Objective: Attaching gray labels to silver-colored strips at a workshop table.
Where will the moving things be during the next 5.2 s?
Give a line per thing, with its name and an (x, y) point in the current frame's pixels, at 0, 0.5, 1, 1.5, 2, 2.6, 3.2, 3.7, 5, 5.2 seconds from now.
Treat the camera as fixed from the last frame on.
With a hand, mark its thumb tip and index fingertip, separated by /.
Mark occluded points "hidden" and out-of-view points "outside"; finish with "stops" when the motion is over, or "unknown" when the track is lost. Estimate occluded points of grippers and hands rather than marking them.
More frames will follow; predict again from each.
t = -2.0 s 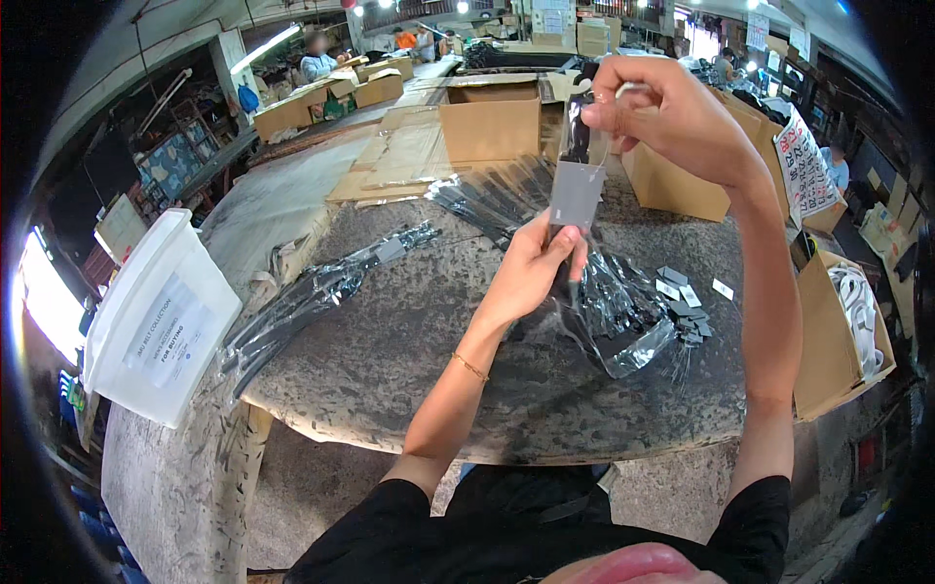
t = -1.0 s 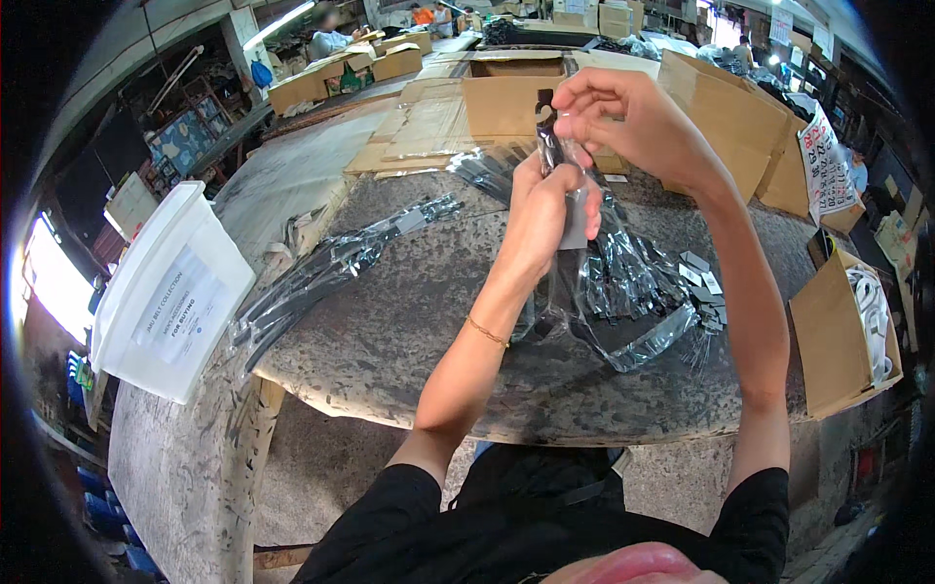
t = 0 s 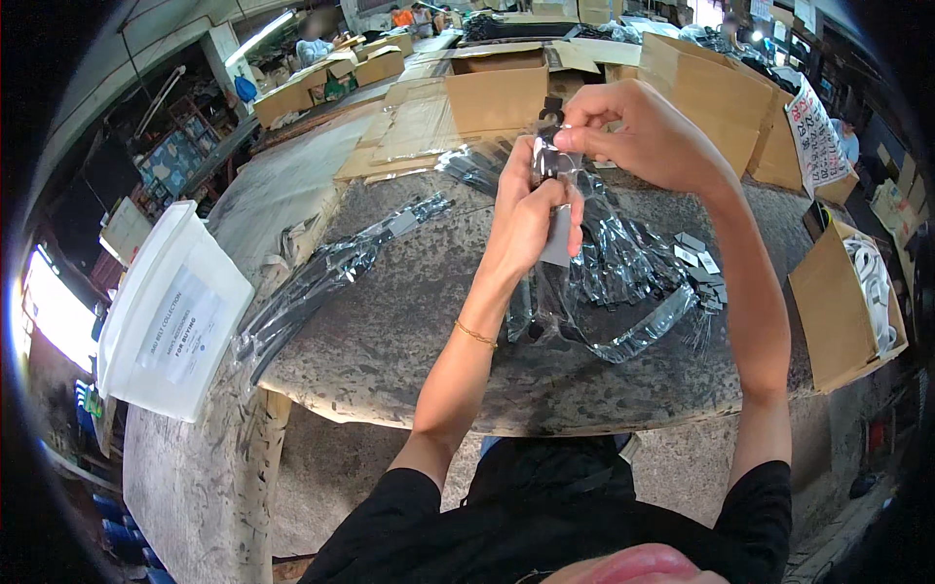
black suspenders in clear plastic sleeve: (549, 280) (570, 270) (559, 272) (598, 132) (549, 182) (518, 211) (511, 226) (608, 152) (344, 255) (344, 255)
left hand: (562, 185)/(558, 160) (581, 176)/(587, 183) (567, 170)/(583, 191) (569, 212)/(563, 213) (524, 47)/(556, 57) (497, 74)/(527, 84) (512, 121)/(519, 125) (652, 395)/(675, 345) (347, 299)/(326, 280) (361, 313)/(349, 297)
right hand: (562, 146)/(579, 143) (569, 116)/(589, 109) (553, 128)/(547, 123) outside outside (470, 24)/(463, 42) (439, 19)/(427, 38) outside (484, 222)/(487, 220) (531, 208)/(529, 210)

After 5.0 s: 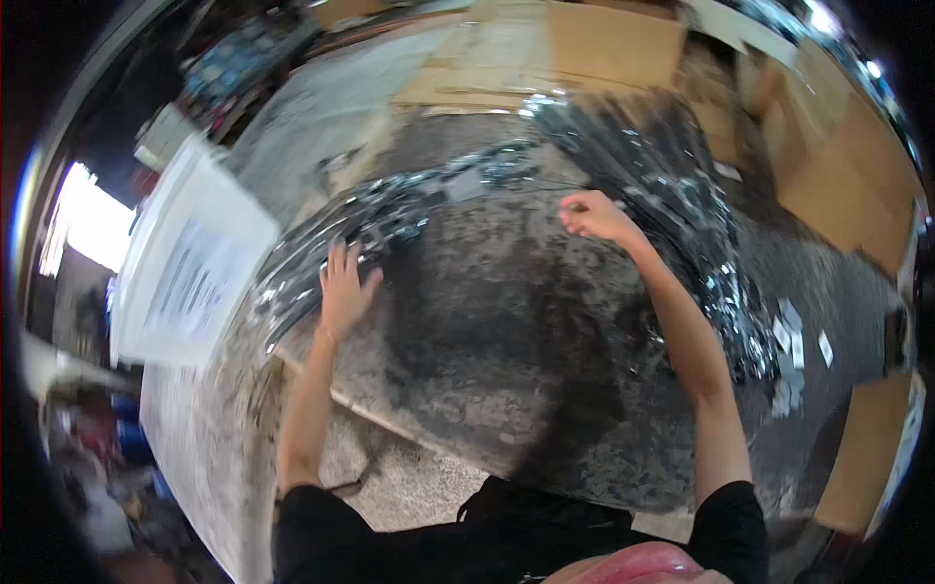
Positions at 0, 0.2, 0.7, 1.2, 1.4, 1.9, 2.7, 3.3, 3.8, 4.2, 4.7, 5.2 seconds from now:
black suspenders in clear plastic sleeve: hidden hidden hidden hidden hidden hidden hidden (694, 256) (664, 356) (617, 409) (636, 411) (635, 410)
gray tag with white barcode side: (728, 171) (728, 171) (708, 165) (709, 169) (708, 173) (735, 229) (771, 366) (758, 410) (768, 442) (768, 442) (768, 442) (749, 419)
left hand: (368, 277)/(345, 249) (383, 298)/(370, 275) stops
right hand: (555, 211)/(560, 204) (621, 214)/(618, 213) (711, 168)/(728, 174) (706, 174)/(704, 170) (706, 177)/(707, 174) (704, 176)/(703, 170) (771, 376)/(774, 371) (737, 424)/(741, 420) (730, 422)/(736, 409) (725, 430)/(726, 425) (716, 424)/(718, 414) (707, 433)/(705, 430)

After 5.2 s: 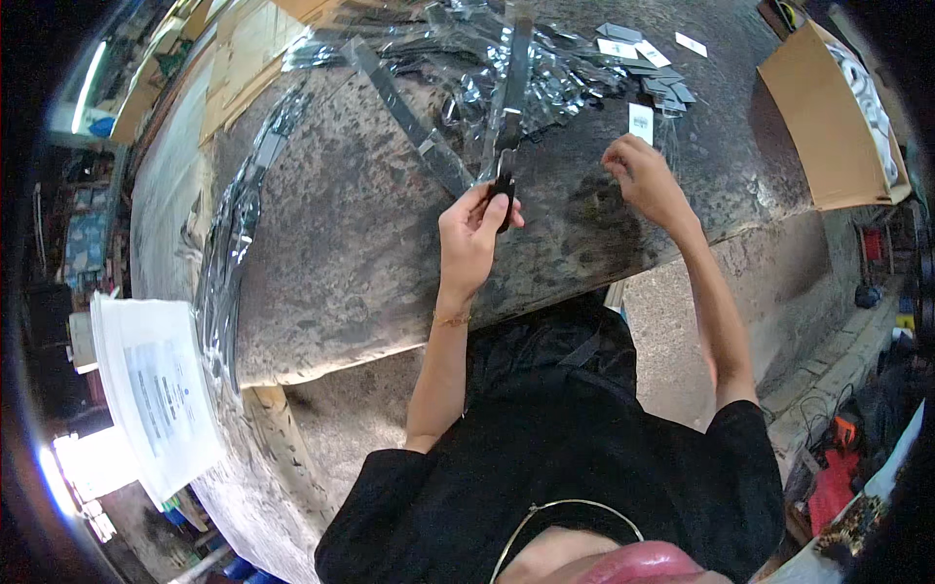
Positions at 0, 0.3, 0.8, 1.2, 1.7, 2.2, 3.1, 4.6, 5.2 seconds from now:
gray tag with white barcode side: (640, 123) (612, 158) (538, 250) (542, 247) (529, 216) (530, 226) (520, 233) stops
left hand: (503, 194)/(512, 192) (510, 189)/(510, 172) (515, 202)/(516, 184) (513, 208)/(518, 194) (510, 199)/(517, 190) (516, 196)/(523, 193) (506, 196)/(513, 196) stops
right hand: (614, 167)/(611, 165) (540, 197)/(539, 175) (533, 195)/(528, 176) (549, 197)/(541, 194) (548, 195)/(546, 183) (535, 208)/(533, 193) (537, 203)/(532, 178) (538, 201)/(534, 184) (537, 207)/(533, 189)

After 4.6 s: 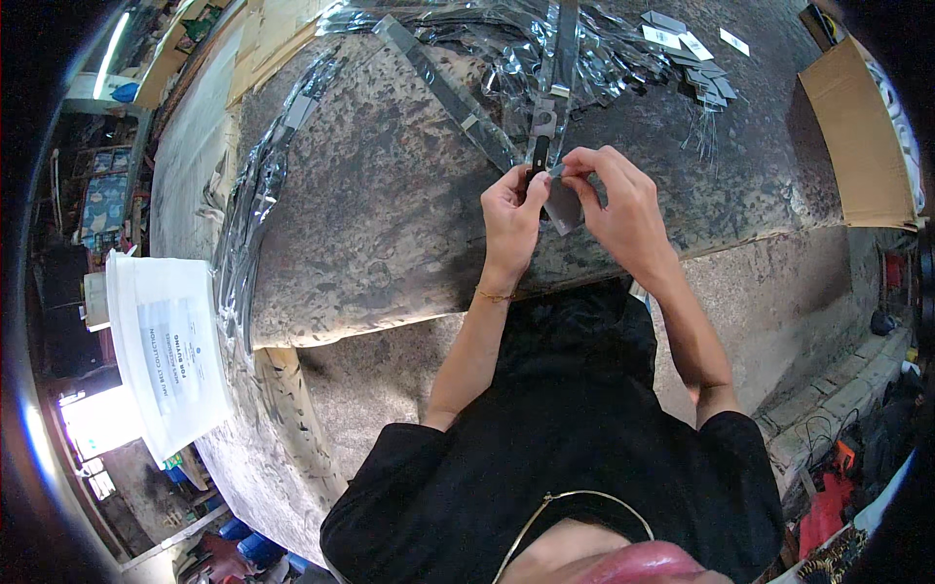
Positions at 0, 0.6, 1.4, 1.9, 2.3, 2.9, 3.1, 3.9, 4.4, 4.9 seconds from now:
black suspenders in clear plastic sleeve: (527, 155) (524, 155) (528, 156) (527, 156) (529, 157) (532, 157) (530, 158) (533, 152) (544, 171) (541, 170)
gray tag with white barcode side: (562, 209) (560, 204) (563, 206) (564, 207) (562, 205) (563, 203) (560, 204) (570, 202) (607, 153) (597, 168)
left hand: (542, 173)/(550, 173) (540, 172)/(548, 172) (544, 173)/(553, 175) (546, 175)/(555, 174) (542, 172)/(552, 167) (547, 176)/(556, 174) (547, 175)/(554, 175) (561, 173)/(563, 171) (585, 219)/(584, 194) (575, 211)/(574, 175)
right hand: (576, 178)/(573, 160) (574, 184)/(571, 166) (577, 182)/(576, 166) (578, 180)/(576, 162) (574, 185)/(572, 170) (573, 183)/(574, 173) (571, 184)/(570, 174) (596, 191)/(588, 157) (623, 168)/(627, 128) (613, 182)/(620, 145)

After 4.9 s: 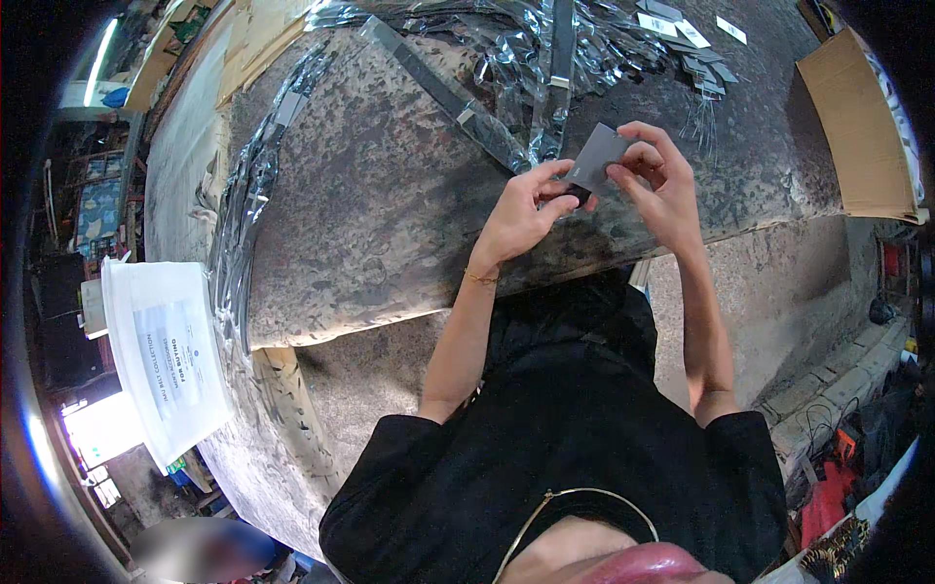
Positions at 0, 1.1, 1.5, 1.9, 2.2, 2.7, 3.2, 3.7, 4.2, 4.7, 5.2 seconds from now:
black suspenders in clear plastic sleeve: (538, 161) (539, 159) (538, 149) (545, 128) (566, 133) (571, 166) (584, 178) (592, 178) (587, 162) (588, 161) (576, 199)
gray tag with white barcode side: (596, 158) (594, 164) (599, 158) (614, 146) (616, 118) (625, 121) (633, 123) (634, 115) (640, 110) (641, 114) (620, 139)
left hand: (574, 202)/(572, 165) (581, 204)/(575, 160) (588, 191)/(582, 150) (603, 152)/(608, 117) (610, 143)/(591, 112) (598, 165)/(590, 156) (610, 168)/(599, 167) (605, 137)/(591, 127) (614, 158)/(613, 148) (609, 133)/(594, 124) (603, 145)/(605, 138)
right hand: (612, 172)/(619, 134) (614, 174)/(615, 136) (615, 169)/(619, 138) (611, 165)/(620, 133) (636, 128)/(643, 103) (653, 115)/(658, 97) (660, 113)/(667, 107) (666, 109)/(673, 110) (676, 100)/(676, 102) (674, 98)/(675, 101) (644, 130)/(644, 123)

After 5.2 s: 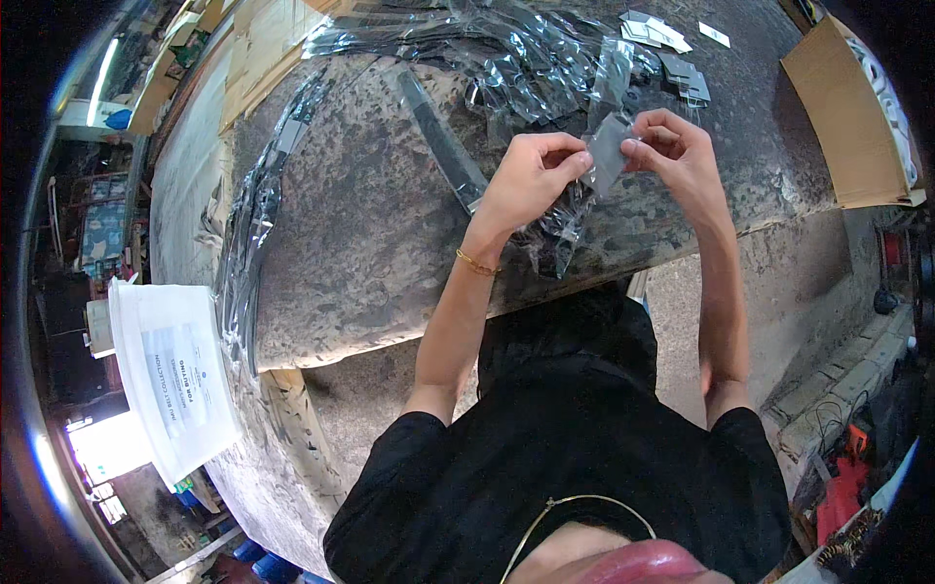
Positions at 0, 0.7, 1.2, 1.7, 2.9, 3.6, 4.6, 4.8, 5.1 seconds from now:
black suspenders in clear plastic sleeve: (565, 216) (574, 220) (576, 222) (570, 234) (575, 222) (586, 211) (587, 220) stops
gray tag with white barcode side: (605, 155) (608, 151) (616, 148) (614, 168) (615, 156) (625, 147) (613, 161) (615, 168) (612, 159)
left hand: (588, 161)/(591, 154) (600, 181)/(599, 182) (609, 182)/(607, 182) (610, 186)/(611, 186) (592, 171)/(604, 187) (586, 168)/(586, 160) (599, 177)/(595, 157) (598, 182)/(598, 162) (596, 176)/(597, 154)
right hand: (628, 144)/(628, 137) (637, 141)/(635, 128) (645, 136)/(643, 131) (640, 154)/(638, 152) (638, 148)/(635, 125) (655, 125)/(649, 108) (638, 152)/(639, 146) (640, 164)/(636, 159) (639, 158)/(628, 146)

